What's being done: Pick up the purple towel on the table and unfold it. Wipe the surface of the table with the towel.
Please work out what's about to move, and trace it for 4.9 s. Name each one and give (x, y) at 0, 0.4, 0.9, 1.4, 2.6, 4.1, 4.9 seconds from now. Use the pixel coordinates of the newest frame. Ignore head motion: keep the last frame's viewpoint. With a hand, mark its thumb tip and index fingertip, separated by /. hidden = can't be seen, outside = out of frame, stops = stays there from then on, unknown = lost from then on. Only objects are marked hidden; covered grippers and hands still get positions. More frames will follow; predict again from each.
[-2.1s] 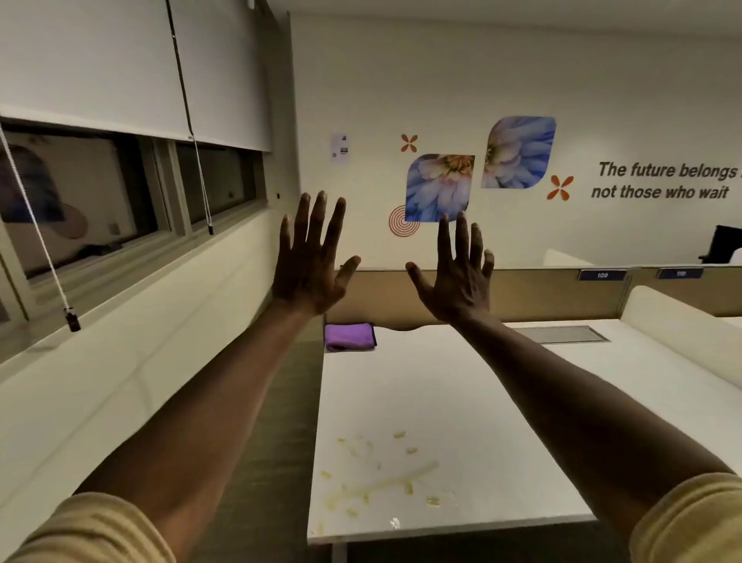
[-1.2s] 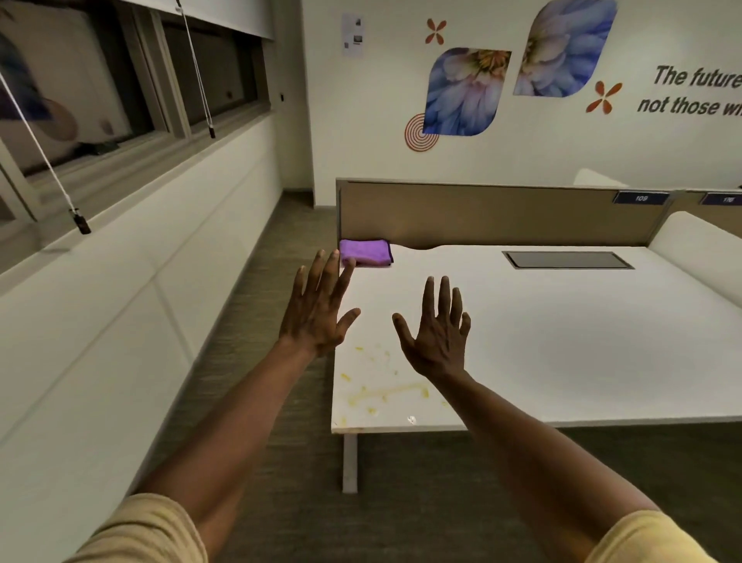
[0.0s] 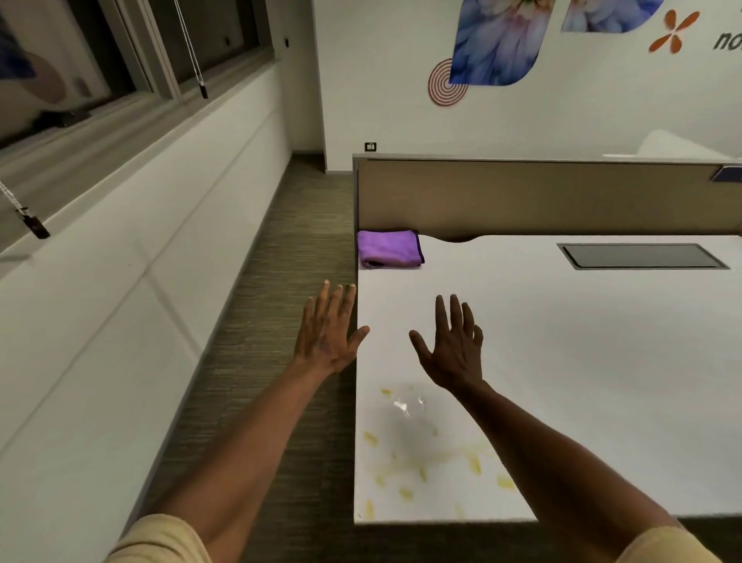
purple towel with black trim: (390, 248) (390, 248) (390, 248) (384, 248) (455, 251) (481, 379) (486, 367)
left hand: (366, 322)/(350, 282) (366, 289)/(352, 264) (364, 271)/(354, 254) (360, 270)/(350, 251) (408, 324)/(412, 299) (401, 334)/(408, 329) (401, 349)/(409, 332)
right hand: (413, 330)/(440, 297) (409, 291)/(422, 266) (410, 268)/(407, 247) (408, 245)/(407, 242) (474, 171)/(472, 171) (537, 478)/(533, 472) (475, 374)/(482, 355)

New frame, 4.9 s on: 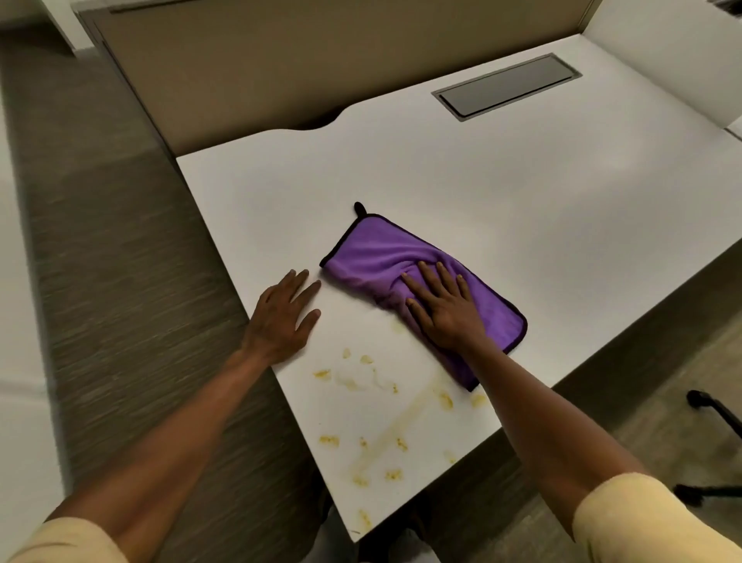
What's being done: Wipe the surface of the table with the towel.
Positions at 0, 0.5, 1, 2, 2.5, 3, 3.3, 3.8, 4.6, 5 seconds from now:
purple towel with black trim: (417, 284) (436, 330) (419, 310) (469, 357) (436, 371) (402, 362) (424, 350) (416, 358) (355, 377) (379, 387)
left hand: (316, 311)/(315, 282) (316, 309)/(315, 281) (317, 309)/(316, 283) (325, 318)/(319, 284) (320, 311)/(311, 280) (306, 310)/(302, 284) (315, 310)/(311, 283) (313, 308)/(306, 274) (316, 311)/(297, 267) (323, 314)/(303, 270)
right hand: (411, 302)/(409, 274) (442, 374)/(427, 340) (412, 329)/(407, 300) (454, 357)/(466, 323) (422, 386)/(421, 349) (399, 379)/(391, 346) (408, 337)/(418, 307) (411, 361)/(415, 329) (331, 403)/(322, 374) (358, 399)/(357, 366)

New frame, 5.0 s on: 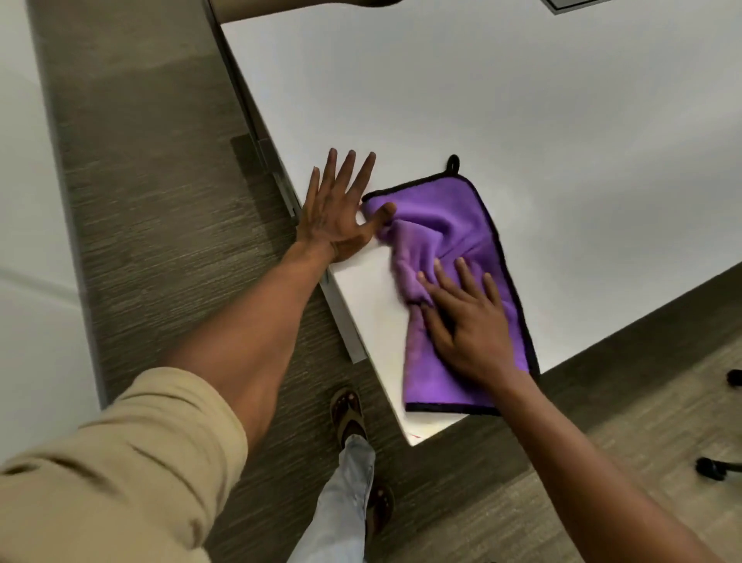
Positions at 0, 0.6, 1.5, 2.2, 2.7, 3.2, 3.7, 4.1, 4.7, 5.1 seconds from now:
purple towel with black trim: (454, 288) (488, 299) (502, 311) (484, 336) (485, 344) (477, 364) (467, 371) (477, 364) (470, 363) (483, 353)
left hand: (390, 206)/(368, 156) (389, 206)/(369, 157) (410, 269)/(413, 215) (420, 296)/(428, 238) (427, 291)/(436, 235) (432, 298)/(439, 241) (429, 296)/(433, 238) (431, 296)/(436, 237) (429, 294)/(430, 231) (424, 296)/(420, 227)
right hand: (424, 303)/(423, 269) (460, 309)/(460, 278) (513, 354)/(515, 327) (479, 384)/(479, 355) (465, 407)/(479, 360) (451, 421)/(462, 374) (444, 426)/(457, 379) (451, 421)/(469, 373) (445, 420)/(459, 374) (471, 409)/(486, 359)

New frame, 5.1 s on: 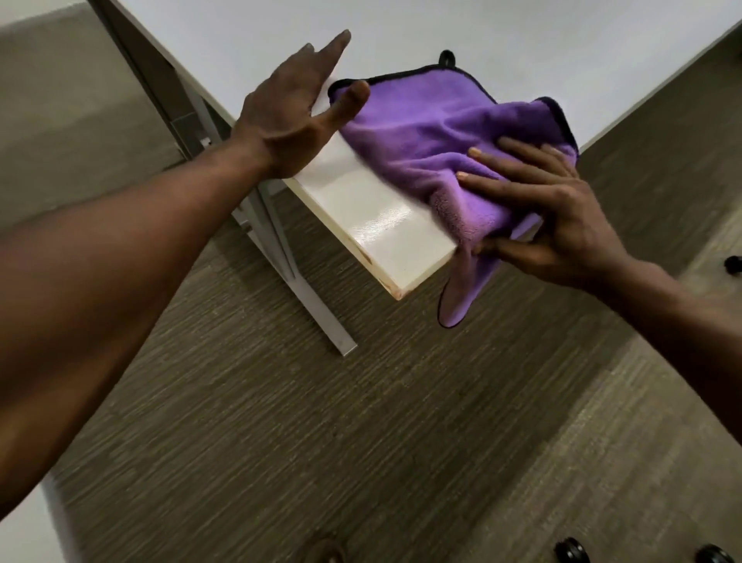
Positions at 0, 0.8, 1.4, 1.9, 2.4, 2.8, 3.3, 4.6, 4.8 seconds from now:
purple towel with black trim: (461, 157) (432, 185) (425, 187) (391, 187) (371, 187) (373, 205) (372, 181) (391, 182) (424, 163)
left hand: (359, 86)/(338, 36) (359, 87)/(336, 32) (354, 85)/(334, 30) (358, 84)/(343, 31) (355, 84)/(342, 18) (351, 77)/(340, 18) (336, 64)/(319, 3) (327, 49)/(309, 12) (333, 54)/(308, 15)
right hand: (471, 242)/(468, 172) (425, 279)/(422, 218) (430, 270)/(421, 223) (383, 241)/(365, 197) (367, 249)/(332, 224) (357, 253)/(339, 245) (367, 234)/(338, 216) (417, 259)/(399, 199) (447, 234)/(447, 184)

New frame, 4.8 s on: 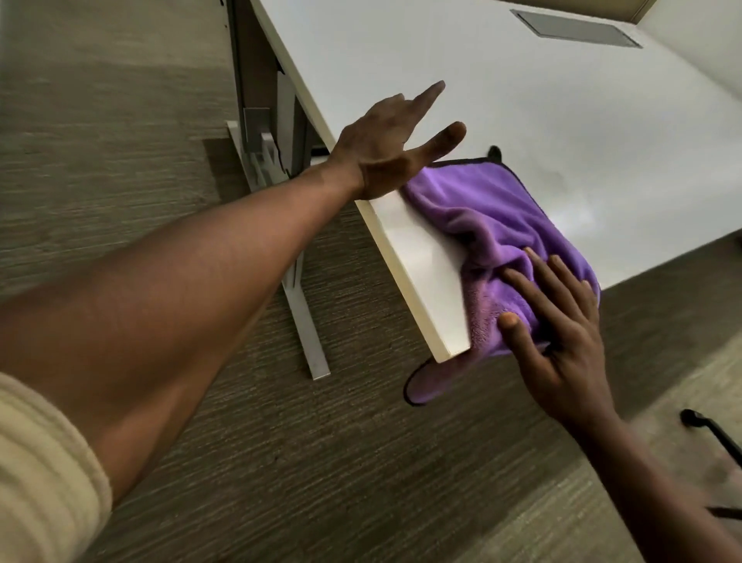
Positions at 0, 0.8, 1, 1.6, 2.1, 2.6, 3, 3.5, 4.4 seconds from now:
purple towel with black trim: (499, 250) (469, 277) (467, 268) (463, 278) (456, 268) (453, 253) (480, 277) (463, 259) (481, 256)
left hand: (454, 132)/(435, 89) (446, 142)/(430, 108) (441, 139)/(426, 108) (436, 123)/(421, 104) (436, 127)/(423, 112) (436, 123)/(421, 116) (431, 114)/(416, 133) (433, 115)/(419, 123) (437, 115)/(421, 104)
right hand: (501, 319)/(510, 274) (420, 336)/(424, 298) (414, 309)/(413, 272) (420, 347)/(433, 288) (393, 296)/(418, 250) (384, 266)/(410, 219) (498, 332)/(501, 284) (409, 332)/(392, 283) (445, 279)/(435, 235)

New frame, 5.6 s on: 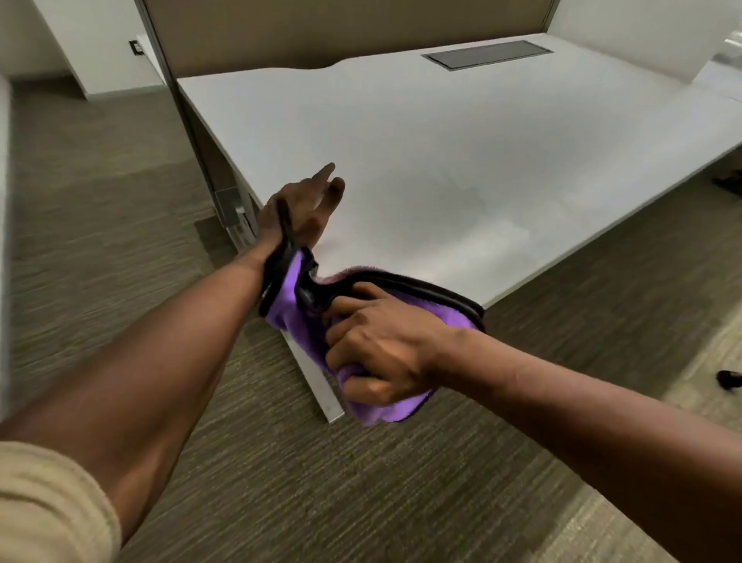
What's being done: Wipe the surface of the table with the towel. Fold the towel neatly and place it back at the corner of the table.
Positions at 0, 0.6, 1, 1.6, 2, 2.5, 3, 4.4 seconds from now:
purple towel with black trim: (354, 331) (357, 328) (343, 316) (399, 275) (406, 277) (449, 243) (443, 225) (401, 224)
left hand: (339, 180)/(333, 162) (340, 183)/(334, 165) (337, 182)/(333, 163) (335, 186)/(334, 170) (339, 186)/(330, 153) (340, 185)/(323, 143) (341, 188)/(328, 151) (349, 150)/(335, 140)
right hand: (349, 387)/(358, 375) (352, 379)/(353, 366) (380, 320)/(360, 301) (385, 340)/(383, 302) (409, 255)/(405, 228) (454, 216)/(458, 201) (418, 205)/(415, 187) (407, 143)/(420, 162)

